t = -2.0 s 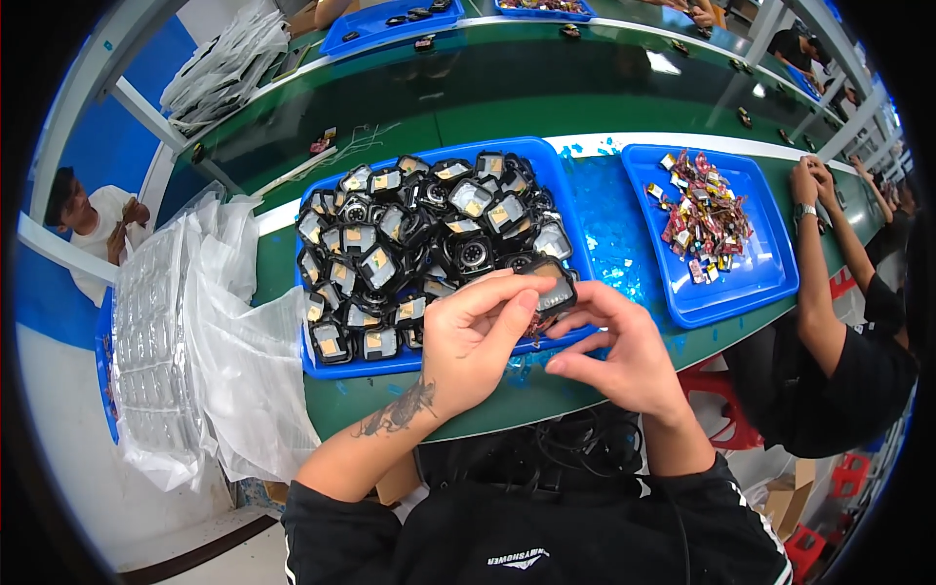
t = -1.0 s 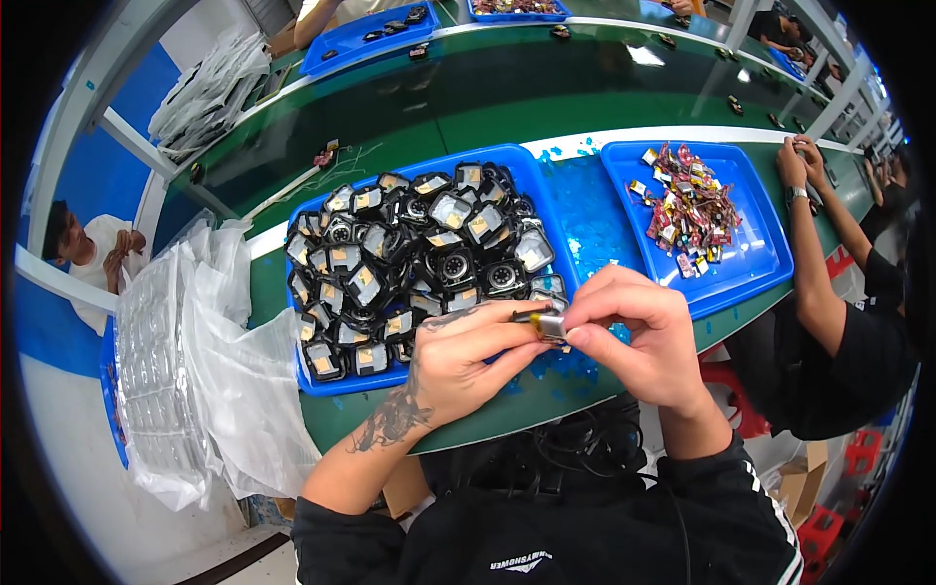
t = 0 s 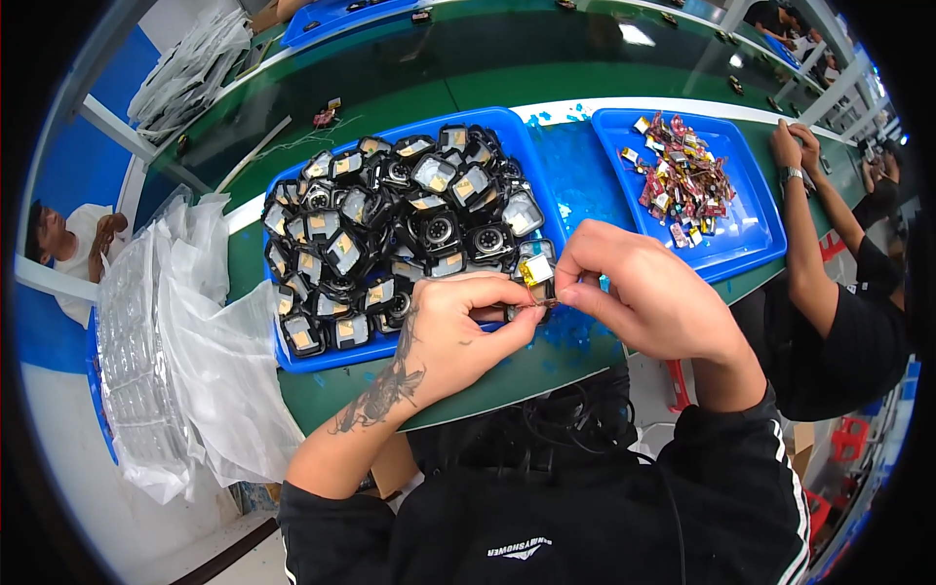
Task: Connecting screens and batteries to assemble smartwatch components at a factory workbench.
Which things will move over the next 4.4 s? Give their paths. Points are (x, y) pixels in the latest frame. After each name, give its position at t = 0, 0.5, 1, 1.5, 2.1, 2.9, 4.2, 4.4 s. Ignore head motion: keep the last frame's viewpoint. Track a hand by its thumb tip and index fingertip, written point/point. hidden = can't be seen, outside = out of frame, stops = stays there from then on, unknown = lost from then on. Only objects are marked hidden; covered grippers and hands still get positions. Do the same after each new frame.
black smartwatch case with screen: (519, 301) (516, 271) (516, 267) (482, 250) (515, 84) (589, 58) stops
red circuit board with battery: (538, 284) (528, 271) (535, 262) (499, 242) (517, 78) (588, 53) stops
black smartwatch case with screen: hidden hidden hidden hidden hidden (396, 226) (474, 242) (464, 235)
red circuit board with battery: hidden hidden hidden hidden hidden (655, 143) (521, 229) (526, 228)
left hand: (535, 317)/(533, 305) (529, 300)/(535, 254) (527, 292)/(531, 227) (522, 284)/(493, 217) unknown
right hand: (573, 293)/(575, 287) (552, 284)/(576, 246) (553, 279)/(568, 219) (534, 259)/(542, 194) (524, 90)/(540, 73) (664, 149)/(658, 137) (530, 224)/(539, 213) (557, 211)/(563, 204)

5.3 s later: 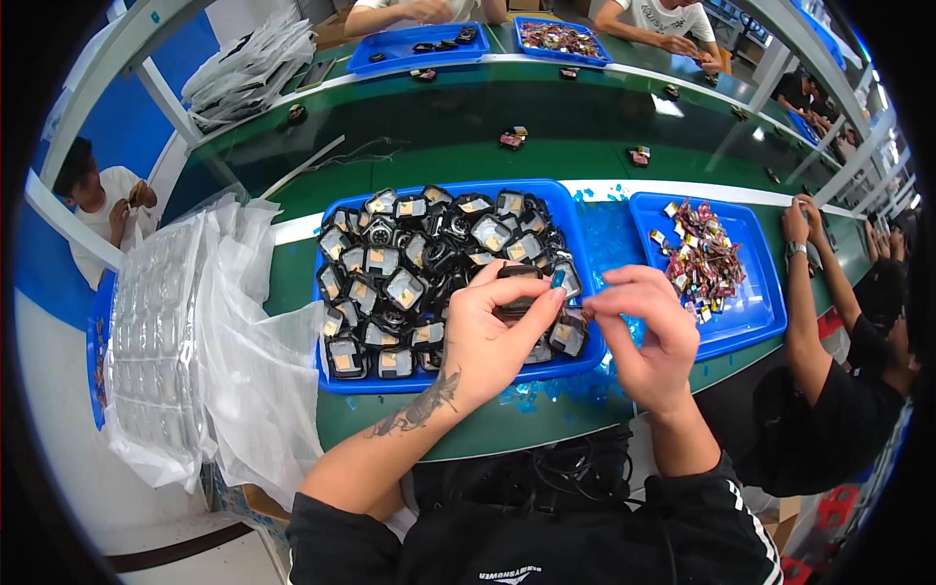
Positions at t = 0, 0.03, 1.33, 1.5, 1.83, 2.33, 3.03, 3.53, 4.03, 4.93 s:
black smartwatch case with screen: (518, 301) (513, 302) (528, 291) (553, 314) (557, 278) (576, 288) (586, 293) (585, 285) (587, 313) (576, 298)
red circuit board with battery: (575, 312) (574, 316) (570, 307) (589, 348) (612, 300) (579, 342) (590, 330) (589, 319) (605, 344) (575, 306)
left hand: (554, 298)/(550, 290) (555, 300)/(550, 290) (565, 315)/(562, 316) (582, 337)/(580, 336) (531, 304)/(529, 252) (561, 329)/(569, 271) (560, 336)/(570, 276) (549, 323)/(559, 267) (567, 347)/(586, 321) (571, 336)/(573, 270)
right hand: (598, 314)/(598, 298) (602, 319)/(602, 307) (642, 284)/(636, 268) (617, 313)/(607, 295) (617, 314)/(623, 300) (580, 319)/(582, 304) (577, 322)/(589, 316) (592, 338)/(600, 325) (608, 341)/(605, 329) (582, 327)/(600, 293)

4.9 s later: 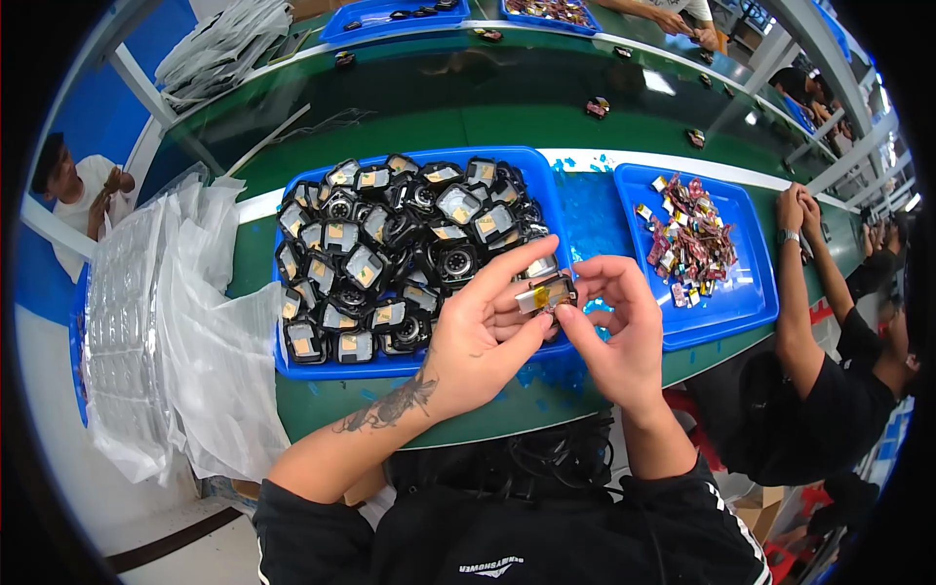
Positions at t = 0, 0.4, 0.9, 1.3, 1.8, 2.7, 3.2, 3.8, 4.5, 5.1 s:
black smartwatch case with screen: (548, 285) (537, 110) (588, 111) stops
red circuit board with battery: (547, 295) (526, 104) (583, 106) stops
black smartwatch case with screen: hidden hidden (354, 263) (400, 229) (480, 259) (520, 293) (519, 295) (511, 272) (555, 267) (556, 285)
red circuit board with battery: hidden hidden hidden (658, 236) (706, 223) (551, 300) (553, 306) (626, 305) (545, 325) (554, 337)
left hand: (547, 320)/(551, 246) (367, 256)/(356, 233) (357, 280)/(359, 242) (409, 223)/(406, 195) (501, 263)/(510, 224) (545, 319)/(544, 307) (554, 317)/(554, 310) (505, 274)/(519, 241) (534, 299)/(543, 256) (522, 310)/(538, 261)
right hand: (561, 310)/(582, 273) (536, 129)/(553, 107) (602, 105)/(611, 106) (667, 246)/(665, 236) (719, 231)/(714, 217) (562, 299)/(572, 289) (623, 278)/(612, 257) (629, 301)/(640, 284) (560, 294)/(561, 282) (551, 293)/(592, 266)

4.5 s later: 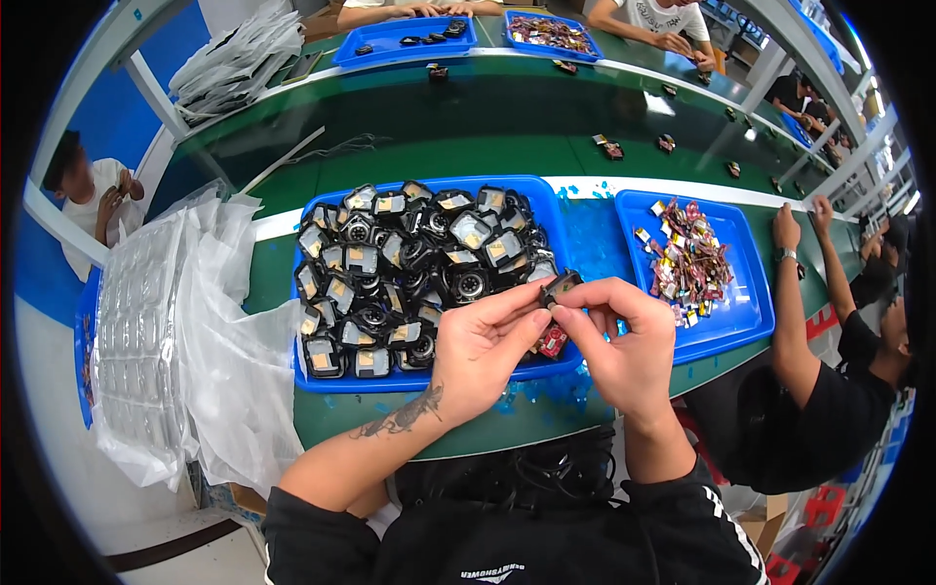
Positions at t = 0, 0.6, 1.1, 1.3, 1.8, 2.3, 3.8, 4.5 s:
black smartwatch case with screen: (560, 288) (572, 306) (556, 293) (557, 303) (556, 316) (566, 308) (609, 144) (609, 144)
red circuit board with battery: (551, 341) (574, 351) (565, 341) (569, 339) (581, 337) (567, 334) (609, 142) (609, 142)
black smartwatch case with screen: hidden hidden hidden hidden hidden hidden (344, 281) (497, 285)
left hand: (541, 318)/(549, 279) (531, 327)/(545, 282) (523, 323)/(561, 294) (530, 327)/(559, 301) (541, 341)/(559, 325) (553, 345)/(565, 304) (350, 291)/(340, 274) (509, 303)/(502, 252)
right hand: (564, 313)/(566, 302) (557, 312)/(593, 287) (573, 335)/(577, 318) (574, 340)/(577, 318) (586, 337)/(587, 324) (575, 329)/(596, 307) (594, 130)/(599, 130) (686, 262)/(688, 252)

